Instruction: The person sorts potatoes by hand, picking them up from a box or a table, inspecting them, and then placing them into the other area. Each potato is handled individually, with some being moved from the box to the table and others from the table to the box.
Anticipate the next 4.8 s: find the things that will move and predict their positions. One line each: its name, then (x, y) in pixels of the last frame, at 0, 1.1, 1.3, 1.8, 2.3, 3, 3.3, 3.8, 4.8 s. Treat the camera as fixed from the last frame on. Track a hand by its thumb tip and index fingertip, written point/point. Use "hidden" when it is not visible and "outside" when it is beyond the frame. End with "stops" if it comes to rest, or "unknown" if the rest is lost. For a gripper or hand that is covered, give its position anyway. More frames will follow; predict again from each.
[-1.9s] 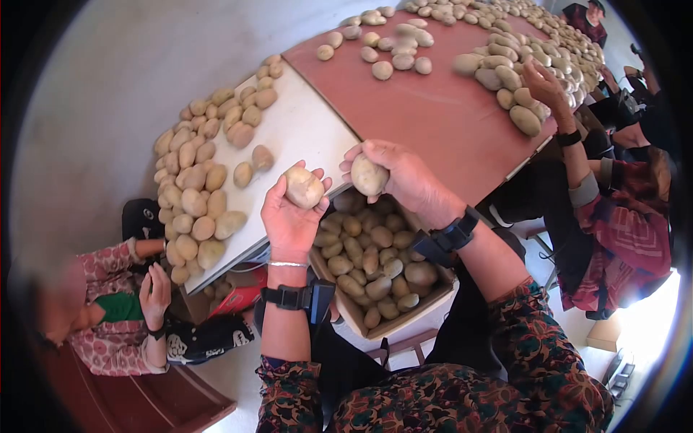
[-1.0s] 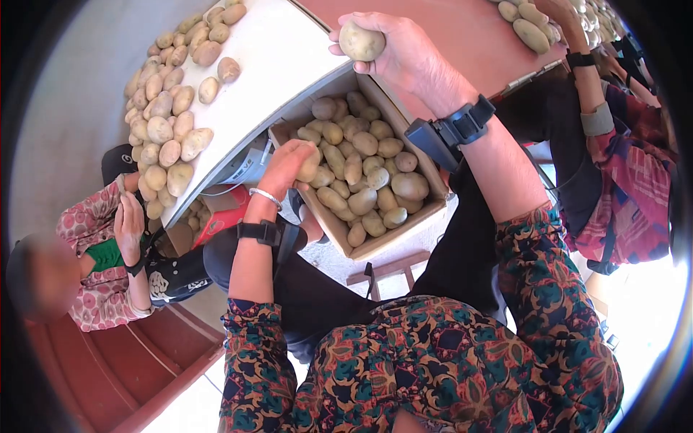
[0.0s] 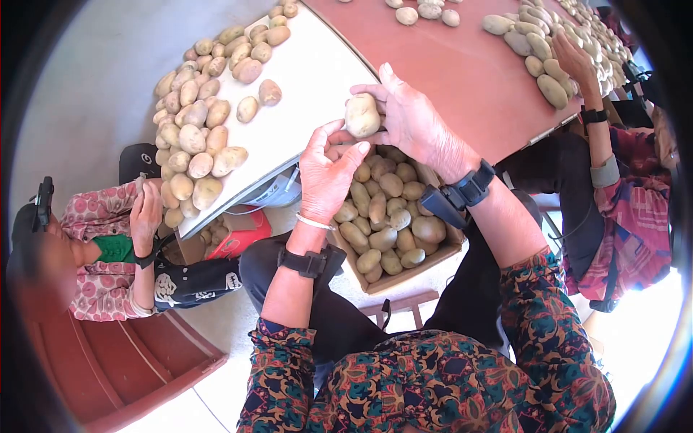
round yellowish potato: (363, 115) (357, 131) (354, 131) (349, 131) (346, 127) (347, 142) (374, 214) hidden hidden
left hand: (364, 145)/(348, 122) (345, 132)/(352, 114) (335, 126)/(342, 111) (321, 126)/(343, 117) (339, 140)/(329, 108) (353, 148)/(345, 129) (378, 226)/(375, 207) (364, 187)/(362, 178) (292, 105)/(273, 106)
right hand: (389, 63)/(352, 94) (363, 117)/(357, 108) (365, 118)/(358, 107) (367, 114)/(354, 111) (367, 121)/(353, 106) (355, 134)/(347, 127) (363, 113)/(362, 120) (374, 89)/(369, 93) (360, 98)/(356, 107)

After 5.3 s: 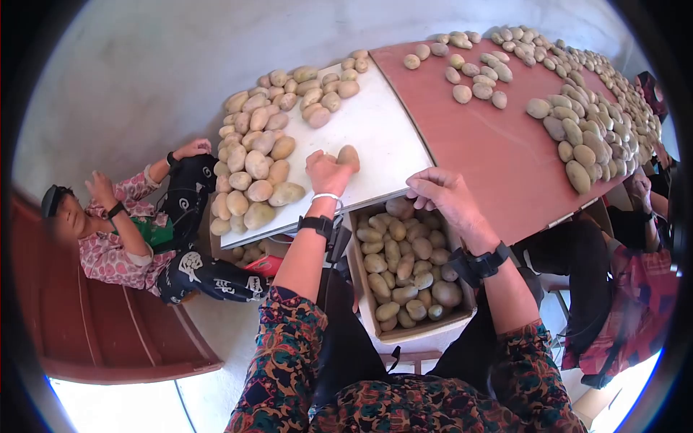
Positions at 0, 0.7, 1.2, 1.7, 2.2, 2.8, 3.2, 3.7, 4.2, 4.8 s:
oblong pinkish potato: (348, 158) (330, 146) (390, 164) (415, 170) (413, 179) (423, 181) (421, 181) (440, 182) (445, 185) (428, 172)
small tan potato: hidden (319, 121) (311, 145) stops
left hand: (352, 165)/(339, 168) (335, 137)/(328, 142) (369, 183)/(381, 160) (409, 190)/(397, 157) (408, 199)/(396, 159) (414, 195)/(402, 158) (408, 190)/(401, 163) (412, 194)/(406, 165) (414, 194)/(410, 166) (406, 183)/(397, 154)
right hand: (413, 181)/(410, 186) (415, 184)/(411, 189) (433, 168)/(415, 174) (434, 166)/(418, 172) (423, 189)/(420, 163) (432, 187)/(429, 164) (431, 188)/(427, 170) (441, 179)/(430, 174) (442, 171)/(437, 182) (436, 181)/(432, 163)

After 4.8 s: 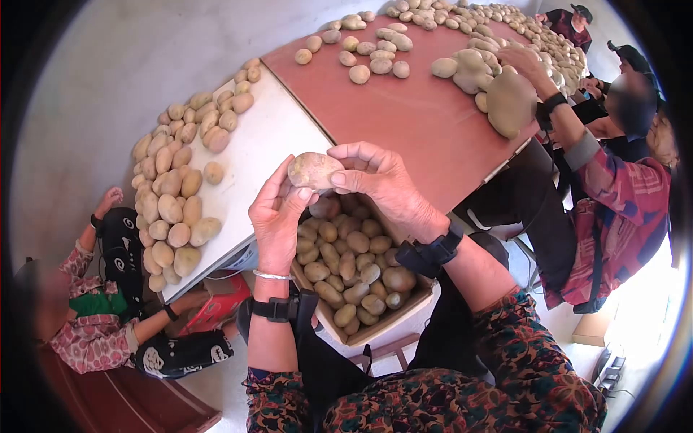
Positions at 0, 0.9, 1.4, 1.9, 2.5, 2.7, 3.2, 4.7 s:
oblong pinkish potato: (315, 171) (327, 242) (329, 274) hidden hidden hidden hidden hidden
left hand: (305, 187)/(290, 158) (323, 229)/(325, 220) (322, 272)/(323, 260) (333, 279)/(329, 271) (302, 236)/(297, 228) (336, 234)/(329, 221) (348, 220)/(346, 204) (355, 217)/(352, 212)
right hand: (336, 176)/(329, 156) (332, 184)/(339, 181) (342, 184)/(343, 180) (351, 180)/(349, 175) (346, 186)/(347, 182) (346, 184)/(346, 181) (340, 189)/(343, 169) (329, 185)/(328, 177)

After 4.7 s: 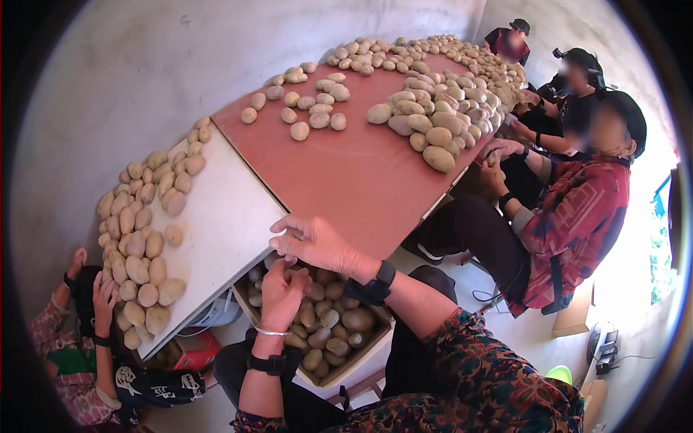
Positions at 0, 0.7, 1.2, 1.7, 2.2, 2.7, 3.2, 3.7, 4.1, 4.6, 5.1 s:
left hand: (303, 269)/(301, 264) (290, 270)/(289, 264) (278, 265)/(285, 260) (282, 262)/(290, 259) (282, 263)/(289, 257) (285, 263)/(292, 258) (285, 262)/(291, 255) (284, 263)/(290, 254) (290, 269)/(293, 250) (292, 267)/(296, 261) (291, 266)/(295, 261)

